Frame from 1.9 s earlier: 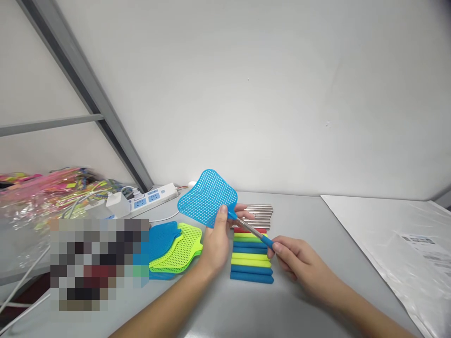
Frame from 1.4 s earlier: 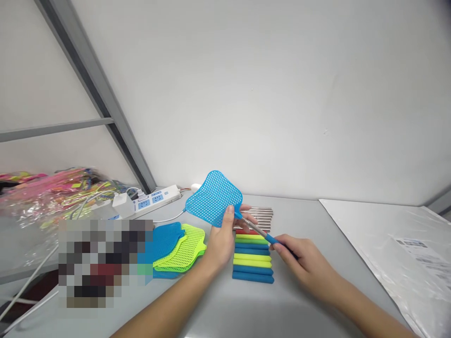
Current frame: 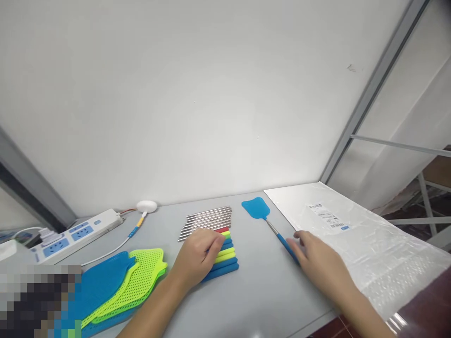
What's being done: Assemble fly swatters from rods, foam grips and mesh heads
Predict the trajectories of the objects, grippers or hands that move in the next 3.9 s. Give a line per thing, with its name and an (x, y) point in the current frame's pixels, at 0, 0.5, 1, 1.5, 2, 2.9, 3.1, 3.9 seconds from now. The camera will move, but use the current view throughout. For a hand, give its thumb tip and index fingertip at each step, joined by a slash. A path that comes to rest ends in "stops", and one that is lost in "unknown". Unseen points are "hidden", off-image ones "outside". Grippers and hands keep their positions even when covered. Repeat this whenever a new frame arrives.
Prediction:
telescopic metal rod: (209, 210) (209, 210) (209, 210) (209, 210) (205, 218) (214, 196) (219, 204) (249, 252)
left hand: (222, 238)/(225, 247) (222, 240)/(224, 249) (221, 237)/(218, 248) (236, 252)/(229, 262) (234, 251)/(230, 263) (235, 249)/(228, 262) (228, 246)/(222, 258) (235, 283)/(224, 287)
right hand: (292, 238)/(296, 239) (305, 235)/(310, 223) (258, 231)/(254, 225) (200, 215)/(202, 216) (196, 215)/(200, 218) (202, 199)/(206, 199) (227, 210)/(237, 217) (237, 281)/(241, 276)

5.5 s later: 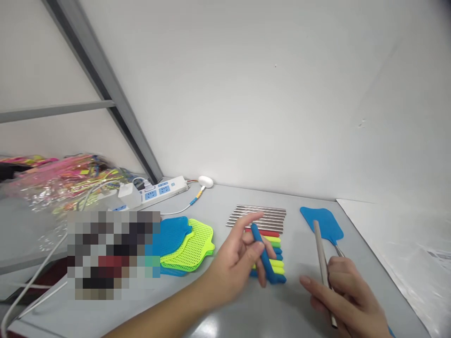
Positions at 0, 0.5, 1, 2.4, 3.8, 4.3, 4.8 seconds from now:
telescopic metal rod: (324, 270) (278, 288) (275, 284) (293, 269) hidden hidden (280, 312)
blue foam grip: (262, 252) (224, 217) (224, 220) (256, 271) hidden hidden hidden
blue mesh swatter head: (169, 236) (169, 236) (169, 236) (169, 236) (169, 236) (167, 249) (172, 303)
left hand: (262, 243)/(264, 220) (216, 204)/(218, 196) (218, 206)/(219, 198) (236, 224)/(257, 265) (197, 226)/(199, 223) (188, 241)/(192, 235) (204, 266)/(214, 253)
right hand: (312, 284)/(300, 277) outside/(300, 334) (295, 337)/outside (313, 261)/(294, 263) unknown

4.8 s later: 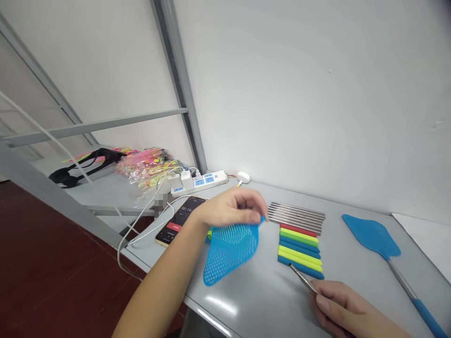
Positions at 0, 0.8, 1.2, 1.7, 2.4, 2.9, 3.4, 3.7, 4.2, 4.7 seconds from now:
telescopic metal rod: (317, 293) (306, 296) (307, 307) (314, 294) (313, 276) (314, 281) (322, 269) (330, 259) (338, 260) (336, 266)
blue mesh swatter head: (231, 249) (239, 274) (233, 284) (242, 271) (251, 260) (251, 265) (259, 256) (265, 227) (280, 225) (285, 228)
left hand: (261, 224)/(263, 221) (281, 292)/(276, 279) (273, 304)/(273, 293) (283, 296)/(282, 284) (289, 273)/(284, 264) (293, 278)/(288, 270) (303, 252)/(293, 238) (273, 186)/(271, 186) (298, 209)/(283, 202) (304, 206)/(288, 199)
right hand: (313, 296)/(322, 325) (306, 298)/(302, 324) (305, 309)/(301, 331) (315, 300)/(318, 315) (325, 283)/(310, 268) (331, 287)/(311, 273) (328, 273)/(317, 258) (332, 265)/(322, 249) (338, 262)/(324, 249) (334, 268)/(331, 290)

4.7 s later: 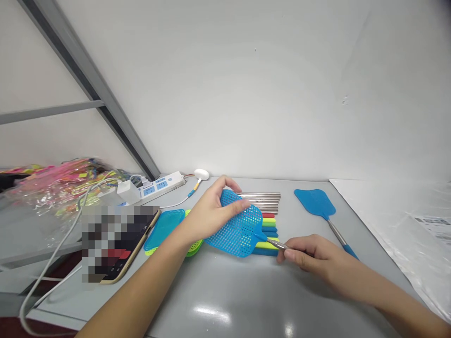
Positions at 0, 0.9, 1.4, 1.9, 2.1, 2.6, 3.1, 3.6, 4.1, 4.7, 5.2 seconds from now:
telescopic metal rod: (285, 248) (267, 218) (270, 218) (279, 228) (278, 227) (272, 229) (274, 235) (273, 228) (265, 225) (249, 214) (241, 199)
blue foam grip: hidden (291, 238) (292, 239) (301, 251) (293, 245) (300, 256) (312, 283) (347, 307) (354, 319) (376, 317) hidden
blue mesh swatter head: (236, 225) (217, 177) (222, 174) (231, 178) (227, 179) (220, 177) (223, 180) (217, 173) (190, 152) (145, 146) (127, 118)
left hand: (249, 198)/(237, 193) (235, 184)/(248, 189) (238, 186)/(251, 195) (255, 200)/(275, 215) (251, 197)/(270, 208) (249, 195)/(263, 206) (245, 196)/(256, 207) (267, 212)/(276, 225) (243, 193)/(253, 205) (208, 178)/(221, 181) (264, 209)/(278, 225)
right hand: (283, 251)/(285, 271) (288, 244)/(283, 238) (292, 229)/(290, 254) (290, 255)/(284, 243) (288, 250)/(283, 254) (291, 242)/(288, 270) (281, 242)/(291, 269) (285, 238)/(283, 263) (283, 239)/(299, 269) (288, 241)/(300, 266) (284, 239)/(297, 261)

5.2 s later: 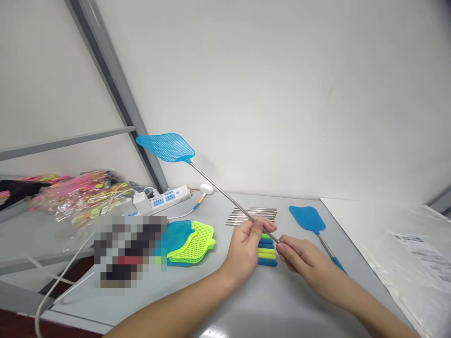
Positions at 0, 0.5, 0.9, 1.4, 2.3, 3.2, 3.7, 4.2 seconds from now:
telescopic metal rod: (243, 210) (237, 204) (244, 202) (242, 197) (290, 227) (234, 203) (317, 265) (298, 255)
blue foam grip: hidden hidden hidden (398, 286) outside (420, 301) hidden hidden
blue mesh swatter head: (167, 147) (149, 141) (142, 135) (141, 121) (164, 137) (141, 126) (155, 191) (181, 206)
left hand: (261, 218)/(272, 232) (232, 192)/(241, 203) (219, 179)/(229, 188) (202, 169)/(216, 174) (228, 180)/(239, 185) (212, 188)/(228, 193) (141, 195)/(160, 188) (182, 207)/(189, 201)
right hand: (277, 244)/(288, 264) (296, 248)/(310, 267) (345, 269)/(359, 285) (432, 314)/(429, 306) outside (423, 306)/(411, 306) unknown

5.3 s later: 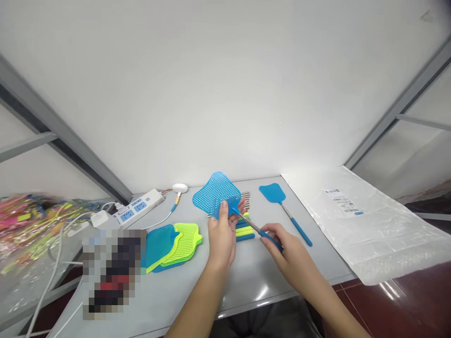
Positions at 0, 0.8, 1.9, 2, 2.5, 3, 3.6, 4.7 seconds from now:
telescopic metal rod: (257, 229) (279, 217) (278, 209) (278, 209) (278, 208) (278, 211) (278, 214) hidden
blue foam grip: (273, 242) (291, 230) (287, 223) (285, 224) (286, 223) (286, 225) (290, 234) (290, 234)
blue mesh swatter head: (217, 195) (262, 196) (265, 188) (265, 188) (266, 187) (266, 189) (263, 193) (263, 193)
telescopic metal rod: (231, 195) (231, 195) (231, 195) (231, 195) (231, 195) (231, 195) (231, 195) (233, 185)
blue foam grip: (244, 238) (244, 238) (244, 238) (244, 238) (244, 238) (244, 238) (244, 238) (246, 254)
left hand: (229, 201)/(239, 199) (254, 233)/(259, 229) (299, 248)/(297, 225) (299, 246)/(296, 224) (294, 243)/(295, 224) (292, 240)/(293, 225) (293, 246)/(288, 229) (233, 265)/(235, 260)
right hand: (265, 237)/(263, 230) (288, 226)/(292, 219) (294, 221)/(286, 221) (294, 222)/(286, 220) (292, 222)/(285, 220) (293, 221)/(287, 221) (293, 221)/(289, 219) (225, 186)/(226, 187)

